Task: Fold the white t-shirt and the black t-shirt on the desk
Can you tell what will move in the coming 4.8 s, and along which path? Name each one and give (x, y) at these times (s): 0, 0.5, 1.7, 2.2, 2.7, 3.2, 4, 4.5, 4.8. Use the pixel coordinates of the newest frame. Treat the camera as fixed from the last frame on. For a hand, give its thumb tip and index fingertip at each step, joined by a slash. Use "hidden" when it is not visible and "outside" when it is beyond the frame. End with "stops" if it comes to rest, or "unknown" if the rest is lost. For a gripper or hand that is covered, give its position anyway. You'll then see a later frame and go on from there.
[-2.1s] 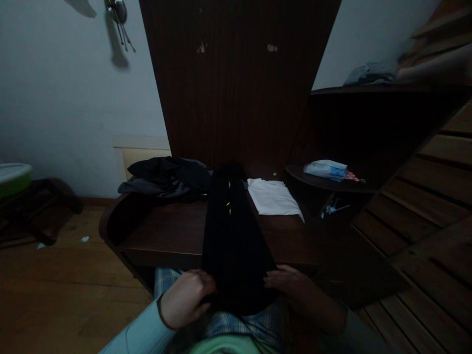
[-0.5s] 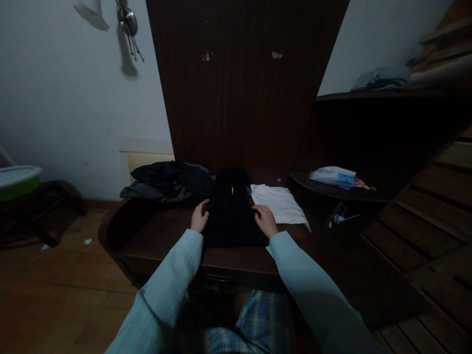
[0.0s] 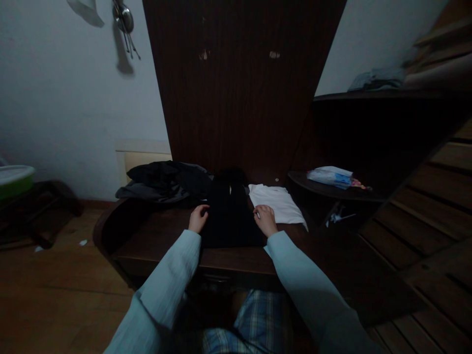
black t-shirt with yellow mark: (232, 213) (232, 213) (231, 213) (233, 221) (235, 237) (233, 236) (233, 232) stops
left hand: (206, 213)/(209, 209) (206, 210)/(207, 210) (204, 243)/(202, 230) (201, 257)/(208, 247) (207, 248)/(210, 241) (215, 242)/(209, 238) (214, 220)/(210, 214) (207, 225)/(201, 214) (207, 253)/(202, 232)
right hand: (257, 215)/(253, 214) (257, 212)/(254, 212) (260, 237)/(260, 234) (267, 258)/(265, 254) (267, 252)/(266, 244) (253, 249)/(256, 242) (251, 225)/(252, 220) (261, 217)/(264, 213) (265, 252)/(266, 247)

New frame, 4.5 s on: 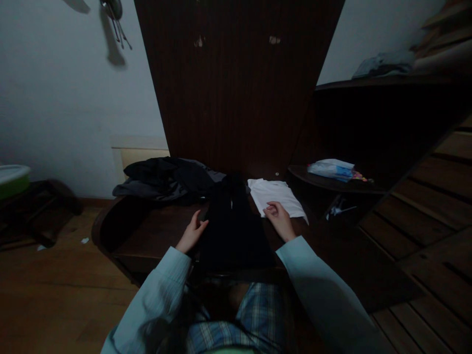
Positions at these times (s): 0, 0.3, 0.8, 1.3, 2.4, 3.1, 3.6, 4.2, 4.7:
black t-shirt with yellow mark: (234, 226) (233, 225) (234, 225) (234, 226) (248, 230) (248, 238) (223, 237) (219, 234) (217, 235)
left hand: (207, 221)/(201, 210) (208, 249)/(202, 228) (218, 265)/(217, 252) (204, 271)/(210, 266) (239, 269)/(248, 259) (221, 198)/(219, 197) (159, 224)/(164, 229) (152, 225)/(152, 226) (199, 232)/(202, 222)
right hand: (262, 211)/(264, 207) (266, 246)/(267, 242) (262, 256)/(268, 254) (274, 266)/(269, 265) (286, 257)/(272, 259) (274, 250)/(273, 241) (263, 224)/(260, 220) (254, 228)/(252, 215) (253, 230)/(250, 222)

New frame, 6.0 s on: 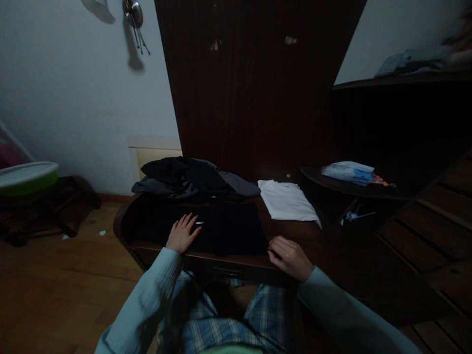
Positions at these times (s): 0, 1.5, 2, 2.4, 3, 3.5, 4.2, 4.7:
right hand: (271, 250)/(269, 254) (257, 208)/(259, 209) (258, 233)/(255, 223) (276, 266)/(273, 263) (273, 266)/(272, 267) (258, 210)/(255, 208) (229, 222)/(219, 223) (230, 220)/(224, 221)

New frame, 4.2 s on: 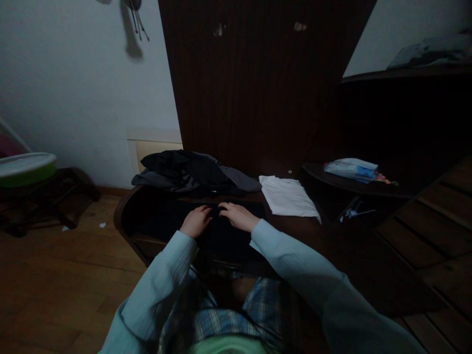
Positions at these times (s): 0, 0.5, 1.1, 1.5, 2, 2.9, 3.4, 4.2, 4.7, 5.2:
left hand: (210, 219)/(212, 210) (222, 214)/(223, 212) (223, 213)/(221, 214) (222, 213)/(224, 212) (219, 216)/(223, 218) (219, 234)/(222, 227) (222, 230)/(222, 229) (220, 227)/(225, 225) (220, 226)/(221, 223) (220, 228)/(221, 223)
right hand: (230, 217)/(220, 218) (231, 216)/(225, 216) (233, 212)/(225, 213) (232, 206)/(229, 206) (231, 205)/(222, 207) (229, 225)/(224, 227) (231, 225)/(223, 225) (232, 221)/(226, 224) (222, 241)/(218, 239) (223, 236)/(217, 235)

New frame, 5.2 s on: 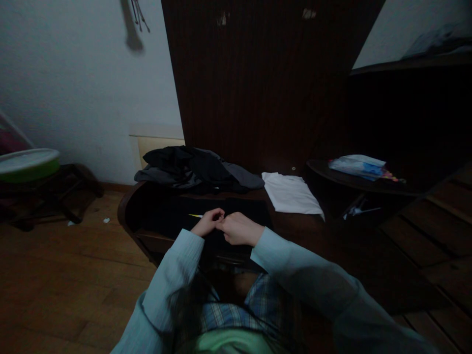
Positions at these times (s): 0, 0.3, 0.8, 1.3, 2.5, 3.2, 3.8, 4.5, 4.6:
right hand: (227, 233)/(220, 231) (225, 233)/(219, 233) (223, 244)/(217, 239) (221, 246)/(217, 232) (267, 249)/(271, 252) (229, 250)/(227, 238) (232, 242)/(226, 242) (229, 237)/(225, 240) (227, 234)/(222, 235)

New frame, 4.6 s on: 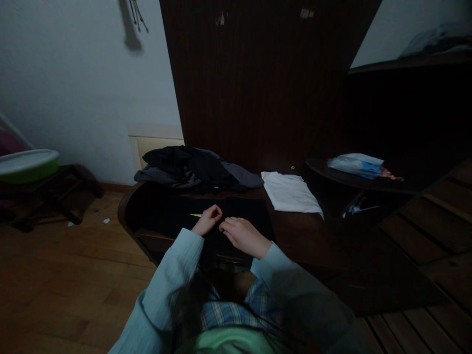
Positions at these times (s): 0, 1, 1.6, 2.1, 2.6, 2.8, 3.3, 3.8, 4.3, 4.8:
left hand: (221, 216)/(221, 215) (222, 216)/(221, 215) (220, 217)/(220, 216) (219, 220)/(219, 218) (219, 220)/(218, 220) (220, 220)/(219, 219) (223, 212)/(223, 210) (231, 214)/(227, 217) (227, 211)/(225, 214) (227, 211)/(225, 215)
right hand: (226, 233)/(222, 233) (227, 250)/(226, 251) (264, 225)/(258, 225) (267, 228)/(265, 218) (271, 229)/(273, 228) (269, 244)/(268, 243) (269, 245)/(270, 249) (271, 245)/(274, 251) (273, 254)/(275, 256) (277, 255)/(281, 260)

